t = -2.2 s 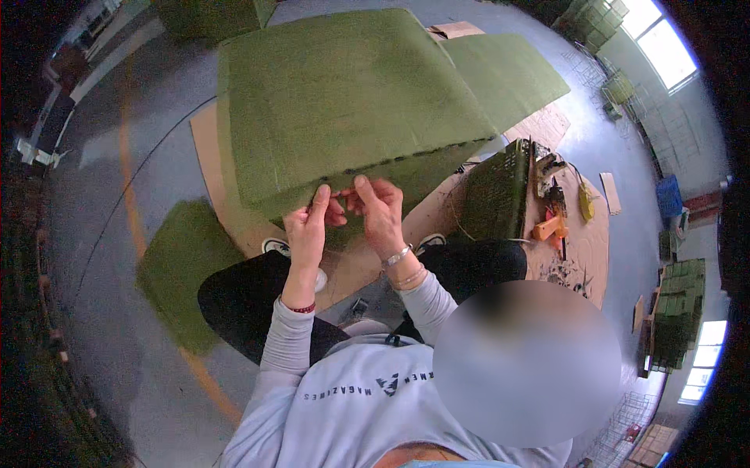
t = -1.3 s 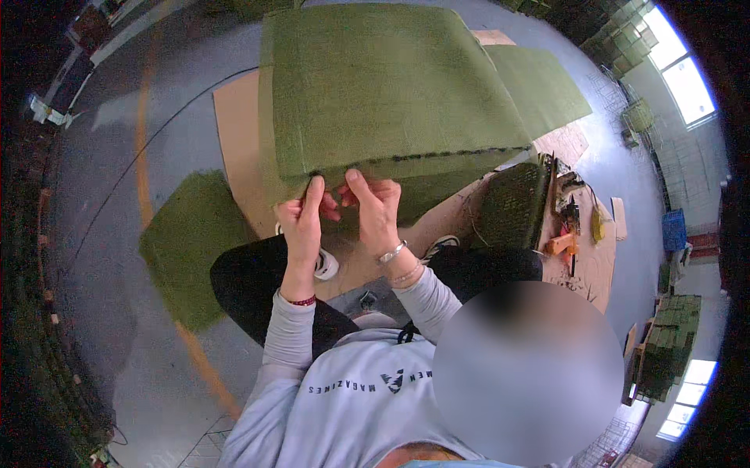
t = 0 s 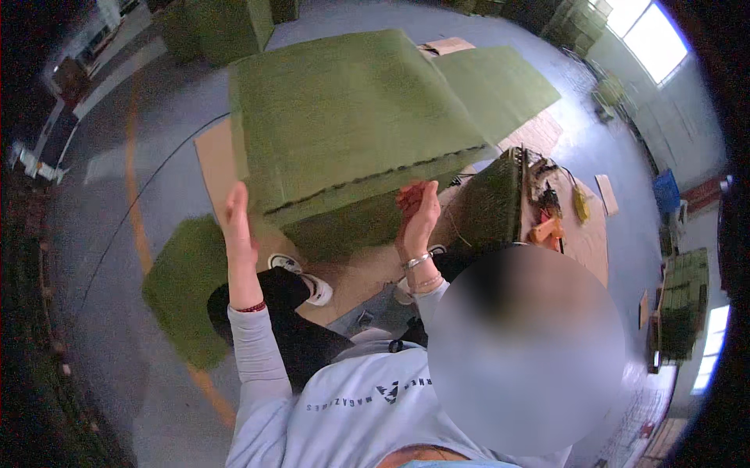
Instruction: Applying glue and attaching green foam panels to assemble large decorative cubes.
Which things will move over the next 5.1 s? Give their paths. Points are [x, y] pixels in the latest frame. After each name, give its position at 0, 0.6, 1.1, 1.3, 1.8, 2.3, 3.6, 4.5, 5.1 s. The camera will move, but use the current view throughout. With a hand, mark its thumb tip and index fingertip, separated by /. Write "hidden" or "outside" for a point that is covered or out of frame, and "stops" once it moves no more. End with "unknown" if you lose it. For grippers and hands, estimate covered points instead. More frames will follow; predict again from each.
large green foam-covered cube: [352, 135] [396, 136] [361, 136] [355, 139] [357, 146] [354, 143] hidden [358, 130] [360, 133]
left hand: [238, 187]/[244, 182] [246, 79]/[245, 81] [228, 136]/[221, 155] [212, 167]/[208, 180] [237, 141]/[216, 128] [281, 158]/[256, 131] unknown
right hand: [426, 183]/[411, 191] [484, 168]/[471, 168] [463, 127]/[450, 127] [451, 119]/[438, 123] [455, 139]/[439, 149] [459, 178]/[446, 182] [528, 180]/[523, 172] [414, 52]/[441, 48] [449, 88]/[449, 90]

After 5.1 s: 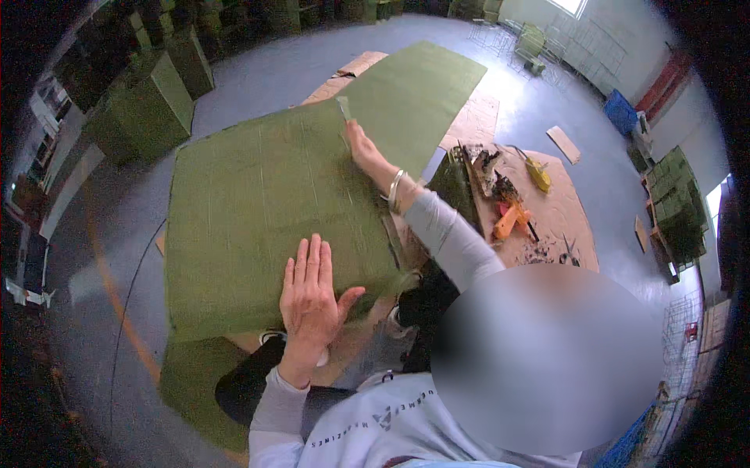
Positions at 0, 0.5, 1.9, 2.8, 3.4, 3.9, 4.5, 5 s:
large green foam-covered cube: [275, 220] [286, 218] [276, 220] [273, 235] [271, 248] [273, 236] [274, 224] [273, 222]
orange hot glue gun: [511, 212] [511, 212] [389, 104] [418, 188] [446, 230] [433, 202] [398, 135] [373, 107]
left hand: [362, 290]/[319, 246] [365, 287]/[321, 242] [382, 282]/[348, 244] [378, 280]/[335, 240] [373, 283]/[337, 240] [373, 281]/[335, 241] [378, 284]/[341, 244] [378, 284]/[343, 247]
right hand: [348, 129]/[353, 126] [367, 132]/[360, 128] [396, 132]/[408, 122] [441, 227]/[445, 207] [462, 269]/[469, 247] [447, 239]/[455, 223] [414, 171]/[422, 157] [384, 138]/[392, 127]

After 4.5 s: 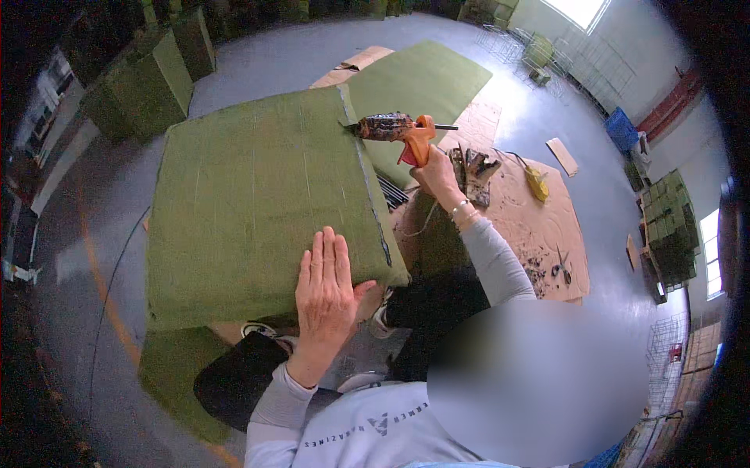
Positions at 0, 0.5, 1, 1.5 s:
large green foam-covered cube: [267, 211] [266, 208] [282, 196] [284, 206]
orange hot glue gun: [403, 131] [381, 98] [454, 100] [538, 189]
left hand: [371, 283]/[336, 237] [371, 283]/[337, 241] [386, 229]/[352, 194] [310, 252]/[310, 220]
right hand: [416, 169]/[425, 156] [389, 133]/[398, 122] [423, 123]/[428, 123] [514, 208]/[515, 190]

